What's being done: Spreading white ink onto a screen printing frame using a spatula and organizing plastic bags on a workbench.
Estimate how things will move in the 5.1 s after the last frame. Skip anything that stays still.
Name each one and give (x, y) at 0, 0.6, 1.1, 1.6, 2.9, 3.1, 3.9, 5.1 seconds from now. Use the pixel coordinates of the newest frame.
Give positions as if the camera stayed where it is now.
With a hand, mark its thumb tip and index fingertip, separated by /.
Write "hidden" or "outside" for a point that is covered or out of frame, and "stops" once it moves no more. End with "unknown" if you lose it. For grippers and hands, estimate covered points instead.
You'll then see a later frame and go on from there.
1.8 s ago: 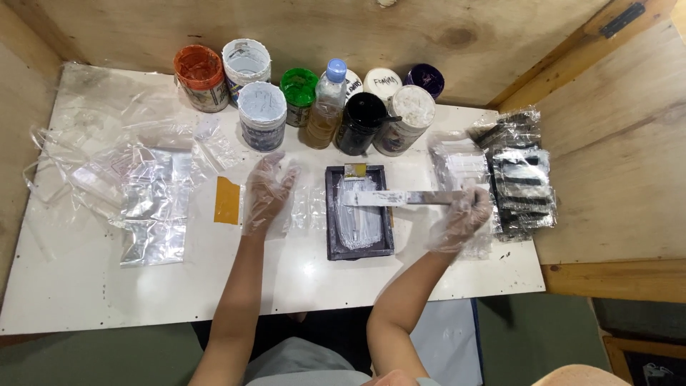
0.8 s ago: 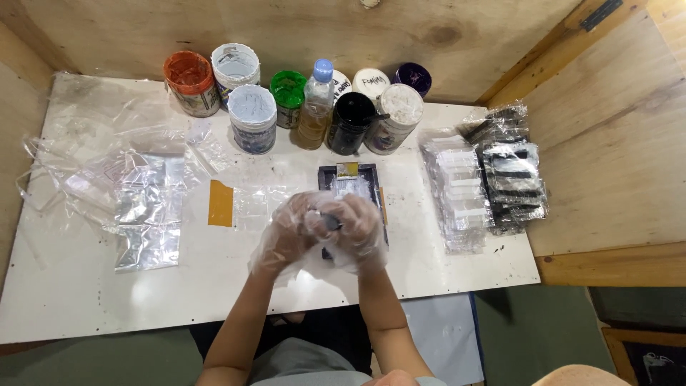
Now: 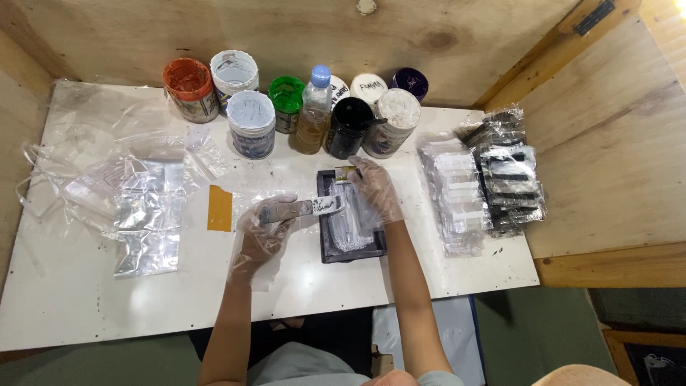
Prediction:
metal ink spatula: (302, 208) (301, 201) (302, 200) (305, 200) (299, 201) (289, 199) (211, 116) (216, 109)
small yellow squeegee: (346, 173) (361, 185) (355, 191) (355, 191) (355, 191) (354, 194) (352, 190) (361, 189)
left hand: (303, 222)/(292, 200) (299, 208)/(287, 192) (304, 207)/(290, 193) (302, 204)/(291, 197) (303, 213)/(294, 197) (293, 208)/(286, 197) (209, 129)/(173, 123) (335, 209)/(317, 170)
right hand: (348, 176)/(348, 160) (356, 188)/(357, 184) (352, 196)/(354, 192) (354, 196)/(355, 191) (361, 196)/(358, 191) (358, 197)/(355, 193) (356, 194)/(351, 190) (361, 192)/(357, 186)

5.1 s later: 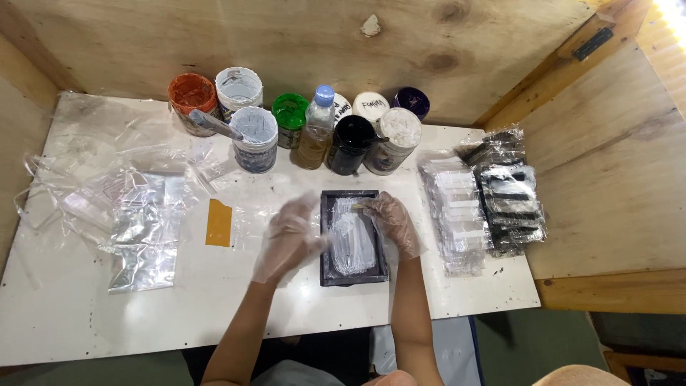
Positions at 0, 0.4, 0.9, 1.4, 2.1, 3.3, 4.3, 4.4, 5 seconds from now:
small yellow squeegee: (361, 207) (363, 203) (370, 194) (370, 196) (353, 203) (355, 248) (349, 205) (350, 210) (349, 237)
left hand: (336, 229)/(319, 190) (334, 279)/(326, 224) (334, 294)/(321, 238) (333, 285)/(325, 238) (335, 268)/(326, 214) (328, 263)/(324, 215) (317, 246)/(327, 219) (318, 246)/(328, 219) (324, 243)/(327, 217)
right hand: (361, 210)/(357, 203) (370, 204)/(366, 197) (374, 200)/(374, 190) (371, 199)/(373, 190) (359, 206)/(356, 198) (358, 250)/(361, 247) (352, 206)/(359, 205) (356, 207)/(363, 209) (361, 242)/(360, 238)

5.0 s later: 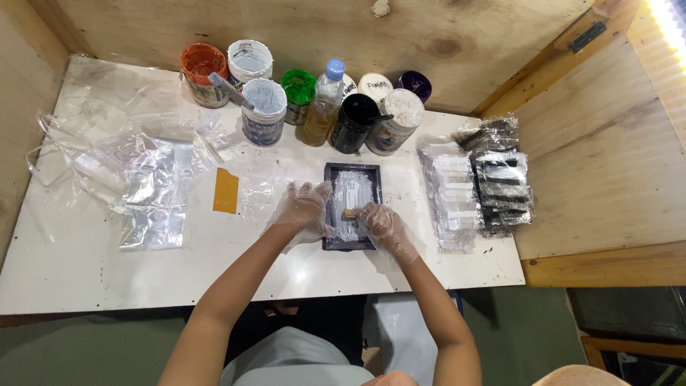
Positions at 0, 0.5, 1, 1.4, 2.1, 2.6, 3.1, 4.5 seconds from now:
small yellow squeegee: (352, 213) (357, 211) (356, 187) (360, 215) (358, 187) (351, 205) (352, 227) (355, 165)
left hand: (328, 217)/(331, 193) (336, 221)/(328, 188) (321, 213)/(334, 192) (324, 214)/(338, 192) (327, 215)/(336, 193) (321, 213)/(335, 192) (326, 223)/(333, 196) (334, 231)/(332, 190)
right hand: (362, 218)/(361, 215) (359, 216)/(353, 213) (366, 195)/(369, 187) (367, 217)/(373, 214) (359, 197)/(366, 200) (353, 215)/(357, 216) (354, 238)/(354, 238) (361, 164)/(363, 153)

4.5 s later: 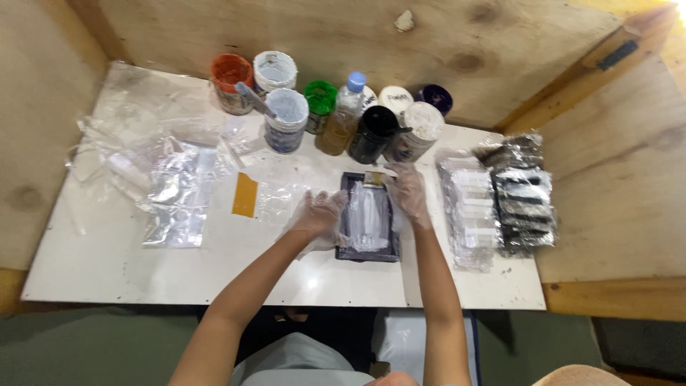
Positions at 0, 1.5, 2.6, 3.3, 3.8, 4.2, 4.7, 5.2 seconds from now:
small yellow squeegee: (375, 178) (375, 178) (413, 172) (409, 175) (345, 167) (345, 171) (345, 171) (341, 186)
dark screen printing frame: (368, 217) (369, 214) (401, 211) (397, 216) (340, 209) stops
left hand: (351, 241)/(351, 200) (291, 192)/(305, 179) (287, 188)/(302, 179) (325, 214)/(317, 181) (272, 195)/(297, 193) (292, 203)/(297, 200) (303, 206)/(306, 196) (313, 214)/(312, 191)
right hand: (381, 176)/(384, 166) (392, 222)/(398, 217) (415, 222)/(423, 218) (418, 228)/(425, 221) (361, 218)/(376, 222) (361, 216)/(369, 214) (355, 179)/(358, 169) (352, 185)/(351, 179)

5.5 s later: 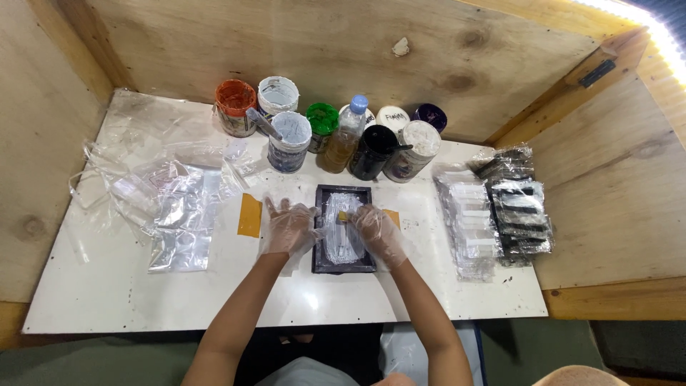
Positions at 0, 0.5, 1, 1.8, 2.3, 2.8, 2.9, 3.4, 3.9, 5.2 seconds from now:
small yellow squeegee: (345, 217) (347, 253) (347, 212) (348, 256) (350, 207) (346, 235) (348, 242) (350, 235) (345, 191) (345, 190)
left hand: (321, 234)/(319, 210) (318, 237)/(316, 212) (321, 225)/(322, 213) (330, 217)/(313, 209) (334, 214)/(313, 208) (336, 210)/(313, 203) (335, 212)/(315, 207) (327, 224)/(322, 216) (328, 215)/(315, 217) (324, 242)/(309, 220)
right hand: (362, 217)/(361, 220) (354, 252)/(359, 240) (360, 215)/(356, 218) (360, 256)/(364, 265) (363, 209)/(367, 203) (359, 230)/(363, 240) (362, 235)/(367, 246) (352, 236)/(352, 235) (344, 187)/(347, 184) (387, 214)/(382, 212)

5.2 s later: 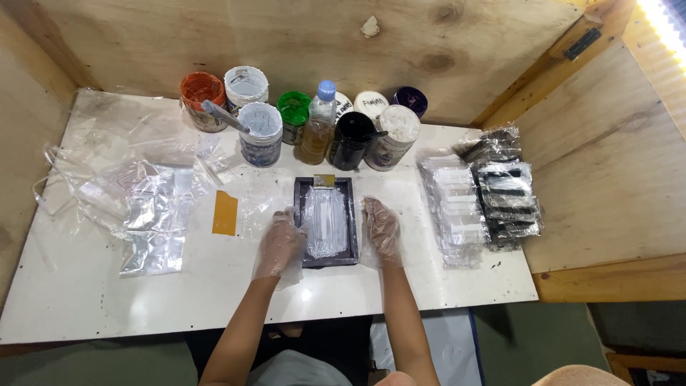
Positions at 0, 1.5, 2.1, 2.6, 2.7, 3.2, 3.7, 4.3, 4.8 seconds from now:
small yellow squeegee: (324, 180) (249, 166) (293, 176) (292, 176) (292, 176) (289, 180) (296, 182) (296, 211) (294, 243)
dark screen printing frame: (326, 221) (254, 215) (292, 217) stops
left hand: (306, 234)/(290, 213) (226, 233)/(218, 226) (270, 229)/(261, 216) (275, 230)/(265, 223) (274, 228)/(264, 221) (258, 242)/(255, 203) (272, 240)/(257, 217) (255, 205)/(251, 214) (262, 215)/(262, 205)
right hand: (368, 202)/(363, 201) (365, 203)/(365, 199) (378, 201)/(372, 193) (380, 202)/(374, 194) (382, 202)/(377, 194) (343, 194)/(345, 192) (301, 177)/(304, 166) (311, 207)/(316, 199) (323, 231)/(311, 225)

